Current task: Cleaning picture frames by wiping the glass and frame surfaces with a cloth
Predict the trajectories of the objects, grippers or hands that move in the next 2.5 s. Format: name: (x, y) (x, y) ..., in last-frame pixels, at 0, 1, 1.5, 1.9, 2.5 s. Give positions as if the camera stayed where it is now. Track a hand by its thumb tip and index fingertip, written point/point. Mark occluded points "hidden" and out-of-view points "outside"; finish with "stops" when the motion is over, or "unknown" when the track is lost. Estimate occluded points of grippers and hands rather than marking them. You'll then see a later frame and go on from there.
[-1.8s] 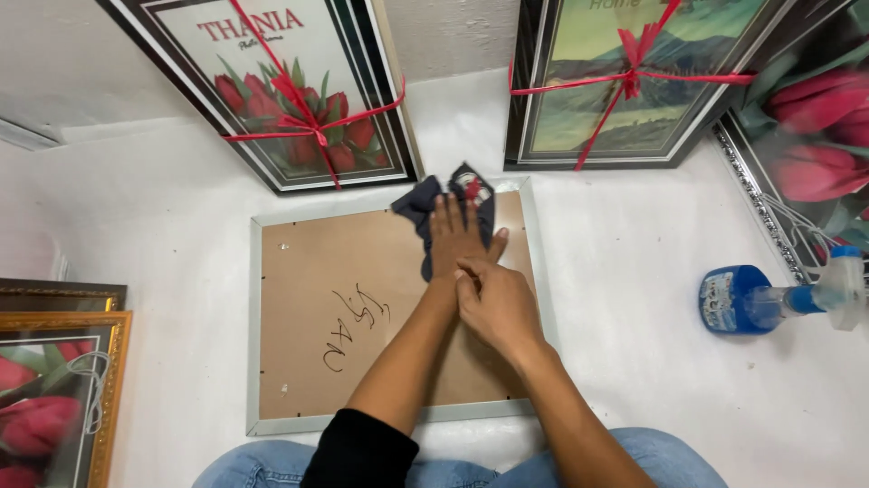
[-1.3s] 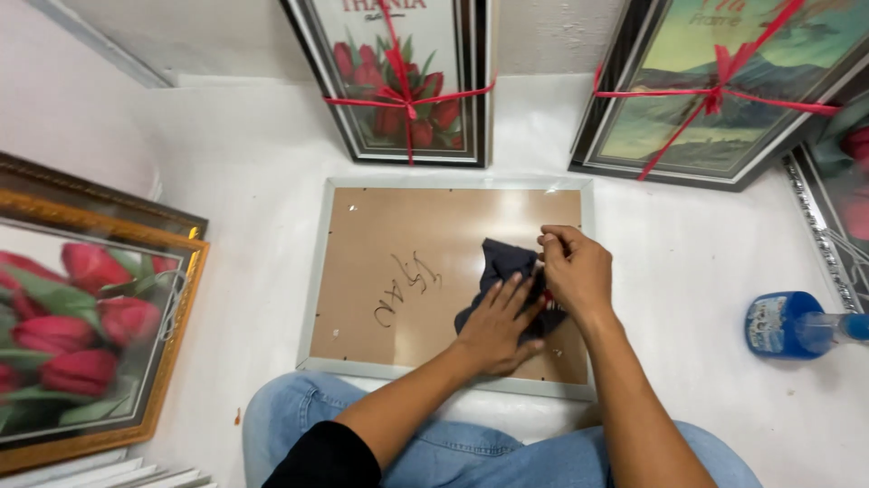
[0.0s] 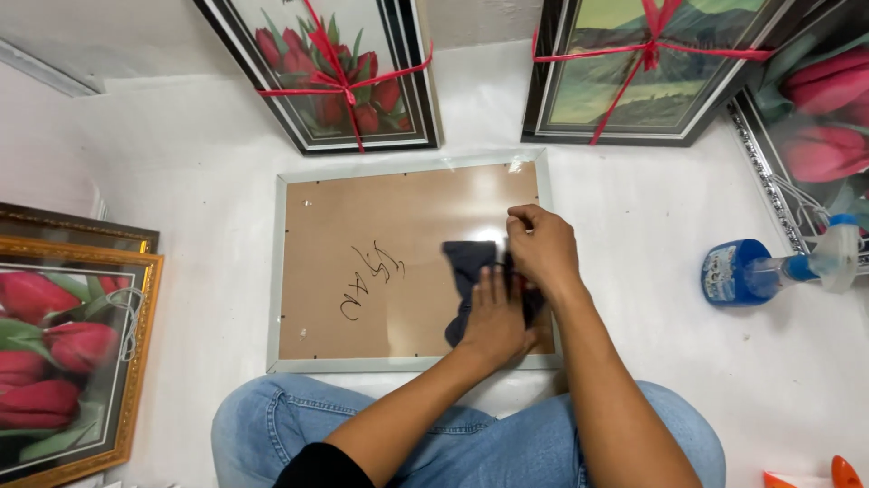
dark cloth with red and white print: (478, 278) (168, 317) (195, 331) stops
left hand: (538, 332)/(513, 279) (208, 328)/(182, 295) (294, 293)/(275, 299) (294, 281)/(276, 288) (224, 272)/(228, 279)
right hand: (516, 224)/(509, 219) (517, 250)/(525, 243) (535, 262)/(555, 261) (539, 254)/(560, 256) (555, 263)/(570, 261)

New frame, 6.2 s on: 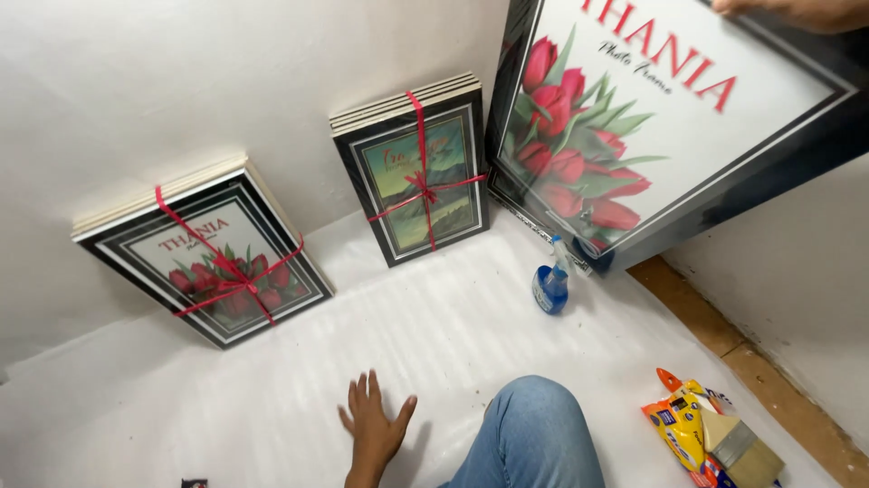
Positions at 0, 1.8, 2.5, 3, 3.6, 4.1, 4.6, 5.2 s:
black tulip picture frame with white-edged brown back: (652, 115) (485, 239) stops
gold picture frame with tulip print: outside outside outside outside outside (170, 404) (342, 346) (355, 379)
left hand: (415, 396)/(370, 377) (321, 414)/(270, 384) outside outside outside outside (193, 395)/(203, 414) (233, 408)/(244, 441)

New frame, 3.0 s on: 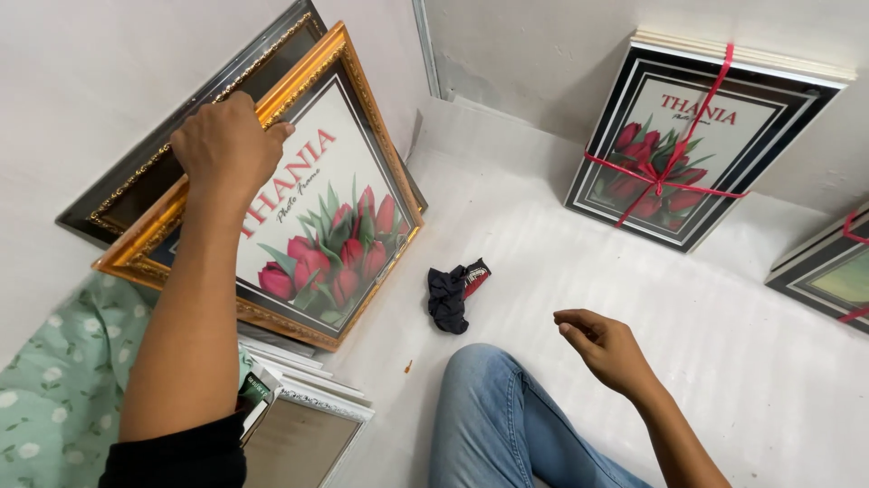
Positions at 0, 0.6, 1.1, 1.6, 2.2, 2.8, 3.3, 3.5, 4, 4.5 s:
dark cloth with red and white print: (454, 294) (454, 294) (454, 294) (454, 294) (454, 294) (454, 294) (454, 294) (450, 302) (632, 372) (627, 376)
gold picture frame with tulip print: (292, 203) (423, 145) (752, 268) (731, 341) (665, 359) (657, 367) (655, 365) (652, 373) stops
left hand: (286, 125)/(244, 132) (380, 8)/(354, 28) (607, 119)/(578, 123) (595, 248)/(576, 264) (566, 277)/(537, 300) (570, 293)/(544, 309) (540, 293)/(526, 268) (489, 295)/(469, 269) (620, 347)/(603, 312) (547, 319)/(527, 305)
right hand: (563, 328)/(557, 320) (632, 347)/(616, 349) (862, 410)/(810, 372) outside/(862, 434) (803, 419)/(787, 443) (786, 438)/(810, 445) (725, 422)/(763, 409) (717, 420)/(745, 410) (722, 414)/(740, 405) (635, 406)/(633, 372)

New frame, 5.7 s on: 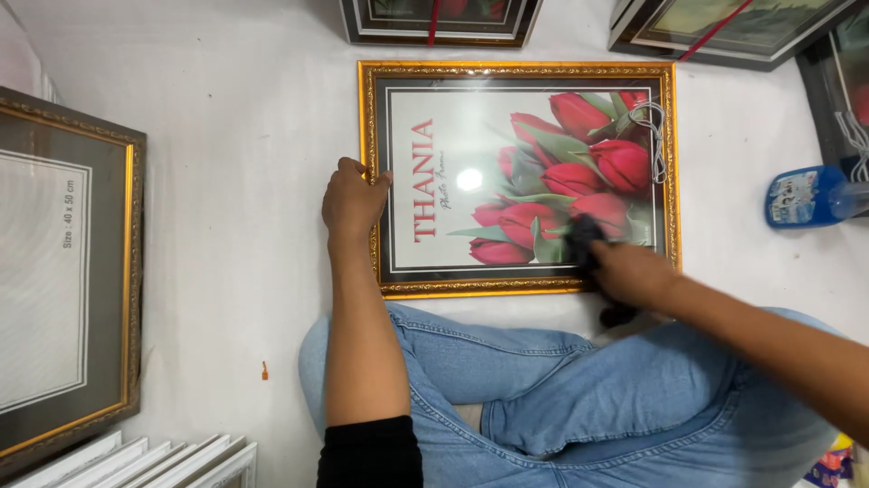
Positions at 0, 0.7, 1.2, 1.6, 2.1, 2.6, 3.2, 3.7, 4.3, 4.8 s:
dark cloth with red and white print: (592, 258) (460, 236) (569, 205) (463, 194) (557, 158) (585, 136) (624, 63) (421, 57) (427, 141) (433, 195)
left hand: (386, 177)/(360, 174) (392, 173)/(365, 174) (389, 162)/(364, 161) (391, 159)/(364, 157) (393, 151)/(365, 155) (387, 137)/(362, 153) (372, 131)/(354, 153) (290, 128)/(321, 145) (277, 139)/(307, 150) (279, 143)/(307, 152)
right hand: (602, 274)/(599, 258) (463, 263)/(456, 244) (543, 227)/(543, 190) (448, 221)/(432, 189) (524, 164)/(534, 138) (556, 152)/(556, 121) (608, 71)/(613, 63) (418, 64)/(420, 55) (389, 174)/(393, 165) (413, 244)/(394, 227)

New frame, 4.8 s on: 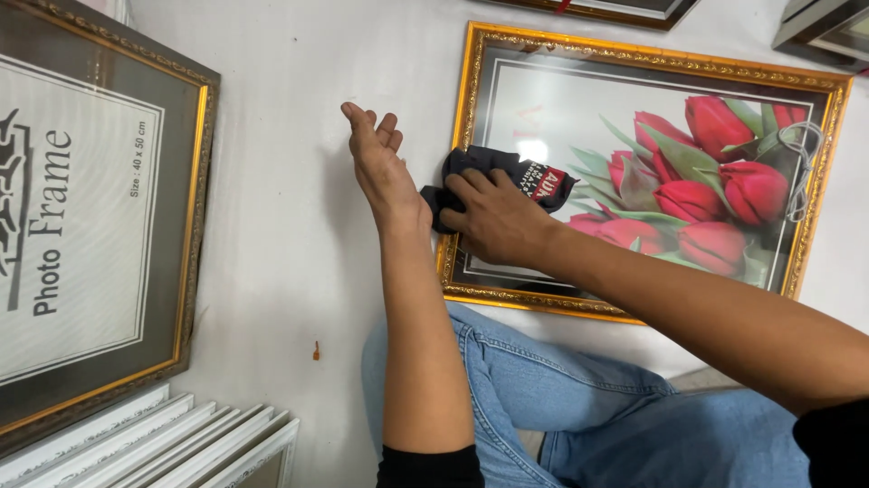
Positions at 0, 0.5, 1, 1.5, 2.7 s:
dark cloth with red and white print: (502, 182) (501, 253) (672, 297) (842, 335) (840, 132)
left hand: (343, 100)/(369, 110) (363, 107)/(394, 103) (386, 99)/(408, 109) (417, 84)/(415, 111) (458, 132)/(425, 131)
right hand: (467, 233)/(451, 211) (467, 298)/(441, 289) (645, 328)/(617, 313) (844, 329)/(834, 328) outside/(868, 75)

